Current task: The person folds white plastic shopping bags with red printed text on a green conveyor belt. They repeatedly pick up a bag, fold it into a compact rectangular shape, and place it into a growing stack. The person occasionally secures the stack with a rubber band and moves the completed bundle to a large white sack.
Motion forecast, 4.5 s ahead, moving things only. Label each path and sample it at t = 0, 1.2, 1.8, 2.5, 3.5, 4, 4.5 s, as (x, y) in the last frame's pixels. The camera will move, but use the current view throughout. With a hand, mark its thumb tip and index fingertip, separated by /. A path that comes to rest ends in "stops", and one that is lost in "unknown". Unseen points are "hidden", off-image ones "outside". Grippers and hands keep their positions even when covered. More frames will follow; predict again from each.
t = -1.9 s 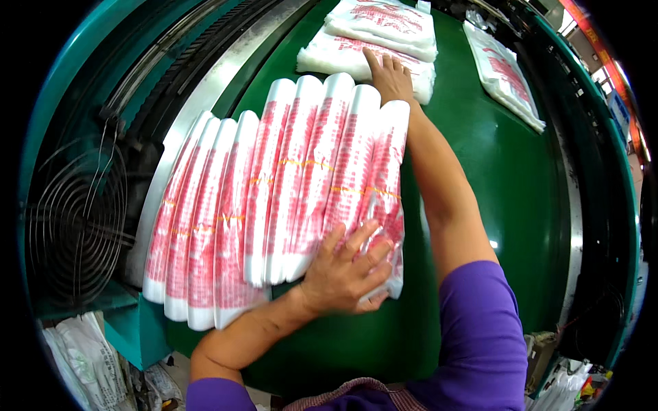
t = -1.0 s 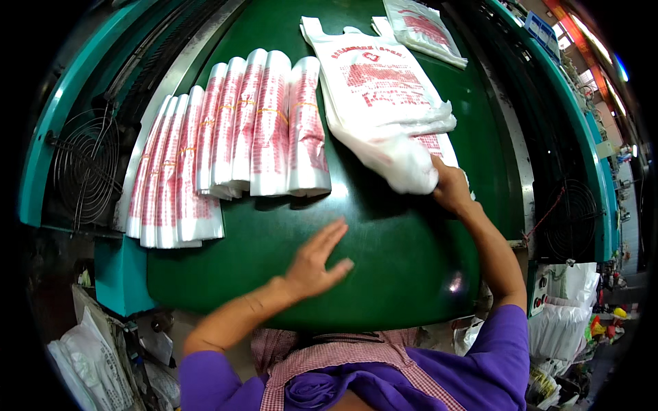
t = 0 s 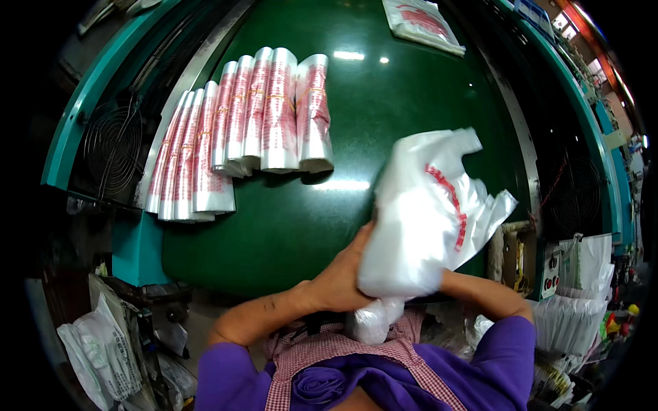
stack of white red-printed bags: (422, 221) (403, 190) (398, 214) (403, 190) (366, 258) (391, 252) (383, 260)
stack of white red-printed bags: (442, 206) (409, 84) stops
left hand: (393, 293)/(393, 239) (329, 284)/(351, 249) (368, 247)/(366, 242) (363, 226)/(369, 226) (322, 268)/(333, 260) (354, 266)/(371, 255) (371, 258)/(378, 229)
right hand: (387, 290)/(374, 273) (396, 264)/(396, 245) (440, 298)/(437, 290) (397, 239)/(405, 214) (398, 286)/(388, 273) (405, 295)/(408, 260) (467, 238)/(468, 230)

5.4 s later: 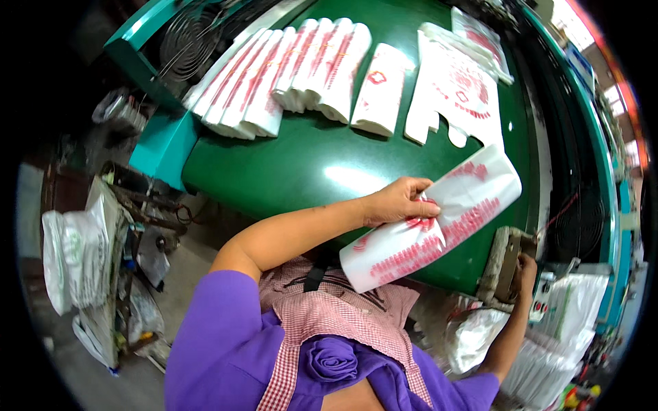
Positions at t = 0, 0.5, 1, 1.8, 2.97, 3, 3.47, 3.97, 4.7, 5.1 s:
stack of white red-printed bags: (432, 218) (458, 224) (449, 212) (415, 166) (356, 58) stops
stack of white red-printed bags: (461, 87) (461, 87) (461, 87) (461, 87) (458, 98) (456, 100) (426, 174) (424, 174) (422, 161) (429, 164)
yellow rubber band: hidden hidden hidden (418, 139) (359, 55) (359, 55) hidden hidden hidden hidden
left hand: (435, 213)/(441, 199) (469, 211)/(473, 197) (447, 191)/(460, 177) (417, 130)/(419, 133) (358, 111)/(370, 96) (357, 114)/(369, 98) (307, 245)/(343, 236) (403, 201)/(402, 192) (401, 178)/(405, 173) (388, 183)/(412, 181)
right hand: (519, 258)/(521, 258) (538, 235)/(542, 246) (512, 194)/(504, 176) (475, 178)/(474, 169) (450, 141)/(451, 138) (444, 144)/(445, 141) (422, 286)/(439, 245) (441, 251)/(441, 236) (413, 216)/(430, 187) (414, 232)/(423, 213)

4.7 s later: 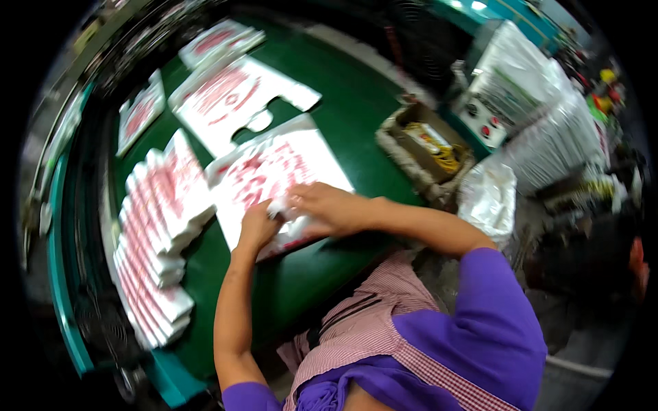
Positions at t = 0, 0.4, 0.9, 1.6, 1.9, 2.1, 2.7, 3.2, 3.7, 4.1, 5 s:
stack of white red-printed bags: (276, 185) (284, 179) (302, 260) (304, 249) (308, 246) (311, 259) (315, 210) (293, 232) (265, 170) (198, 165) (193, 166)
stack of white red-printed bags: (231, 101) (231, 101) (231, 101) (231, 101) (231, 101) (231, 101) (231, 101) (231, 101) (231, 101) (231, 101) (288, 195)
yellow rubber band: hidden hidden hidden hidden hidden hidden hidden (295, 138) (249, 167) hidden hidden
left hand: (279, 216)/(277, 209) (275, 233)/(283, 211) (290, 288)/(295, 270) (285, 281)/(282, 270) (296, 255)/(285, 231) (313, 264)/(299, 243) (294, 235)/(289, 211) (282, 253)/(275, 219) (215, 178)/(198, 157) (192, 183)/(179, 167) (305, 321)/(301, 284)
right hand: (312, 231)/(296, 200) (323, 243)/(313, 222) (353, 242)/(330, 241) (349, 253)/(350, 235) (337, 199)/(334, 188) (416, 126)/(411, 118) (333, 160)/(329, 152) (335, 154)/(325, 165) (252, 171)/(252, 147) (189, 167)/(196, 149) (316, 231)/(305, 218)

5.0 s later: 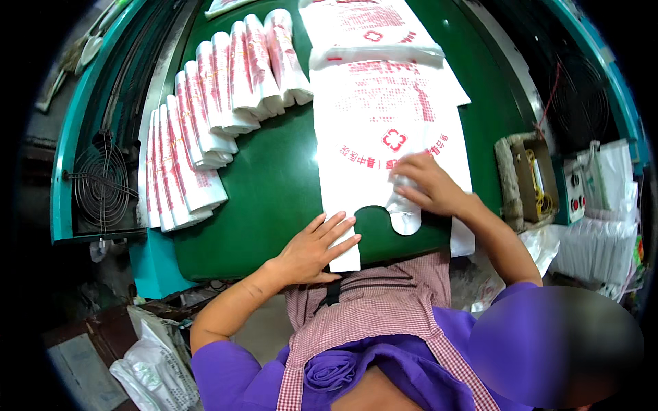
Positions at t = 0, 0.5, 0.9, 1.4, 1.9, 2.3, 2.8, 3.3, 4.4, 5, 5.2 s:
stack of white red-printed bags: (389, 139) (385, 146) (388, 152) (384, 150) (384, 138) (386, 127) (376, 193) (390, 207) (359, 235) (378, 209) (353, 210)
left hand: (336, 271)/(356, 234) (322, 244)/(332, 239) (348, 198)/(350, 191) (364, 238)/(395, 221) (379, 167)/(383, 139) (350, 175)/(370, 159) (342, 215)/(358, 204) (368, 236)/(377, 224) (358, 236)/(359, 209) (367, 210)/(370, 185) (350, 213)/(354, 190)
right hand: (399, 190)/(395, 171) (440, 228)/(437, 187) (462, 239)/(452, 229) (394, 199)/(397, 183) (400, 198)/(405, 159) (443, 208)/(428, 193) (434, 212)/(413, 203) (434, 248)/(431, 221) (544, 181)/(548, 181) (539, 182)/(542, 180) (551, 160)/(553, 167)

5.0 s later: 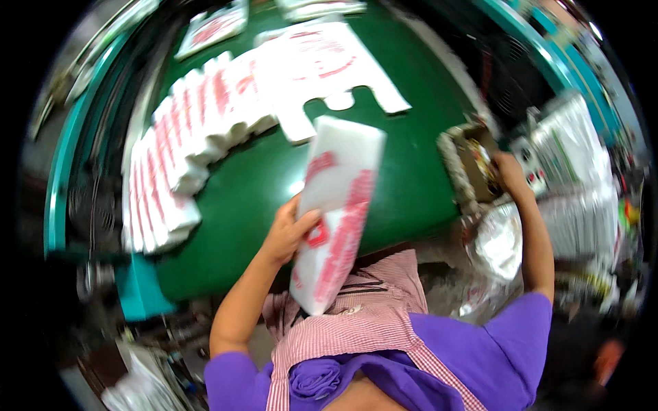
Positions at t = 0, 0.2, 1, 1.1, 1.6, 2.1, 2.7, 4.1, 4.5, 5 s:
row of rolled red-printed bag bundles: (175, 152) (175, 152) (175, 152) (175, 152) (175, 163) (192, 158) (193, 162) (207, 190) (241, 212) (265, 198)
stack of white red-printed bags: (219, 101) (219, 101) (219, 101) (219, 101) (219, 101) (210, 126) (211, 137) hidden hidden hidden
stack of white red-printed bags: (242, 92) (242, 92) (242, 92) (242, 92) (242, 92) (232, 112) (235, 122) hidden hidden hidden
stack of white red-printed bags: (334, 216) (314, 218) (331, 187) (306, 190) (310, 98) (236, 99) (238, 109) hidden hidden hidden
loosely folded red-printed bags: hidden hidden (254, 91) (254, 91) (254, 91) (275, 108) (286, 125) hidden hidden hidden
yellow rubber band: hidden (500, 134) (394, 123) (368, 110) (298, 83) hidden hidden hidden hidden hidden
left hand: (319, 212)/(321, 194) (305, 217)/(308, 200) (320, 184)/(322, 153) (303, 176)/(297, 153) (189, 116)/(188, 105) (188, 130)/(193, 112) (193, 150)/(170, 134) (173, 222)/(166, 221) (247, 262)/(246, 252) (182, 149)/(196, 143)
right hand: (491, 167)/(494, 165) (496, 143)/(501, 148) (419, 111)/(405, 116) (384, 161)/(372, 163) (298, 78)/(298, 66) (219, 106)/(235, 73) (234, 118)/(244, 83) (218, 138)/(228, 112) (216, 169)/(209, 148) (291, 101)/(293, 102)

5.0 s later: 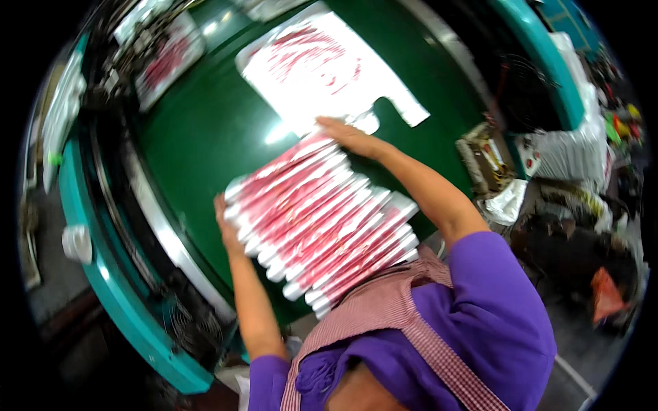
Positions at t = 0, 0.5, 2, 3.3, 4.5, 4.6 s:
row of rolled red-printed bag bundles: (319, 221) (320, 219) (354, 247) (546, 295) (625, 159) (627, 144)
left hand: (222, 212)/(227, 196) (257, 270)/(258, 250) (334, 287)/(305, 277) (471, 308)/(450, 260) (618, 137)/(608, 123) (614, 116)/(605, 104)
right hand: (320, 139)/(313, 129) (387, 176)/(375, 156) (380, 222)/(370, 167) (546, 283)/(574, 239) (622, 175)/(624, 166) (622, 155)/(622, 147)

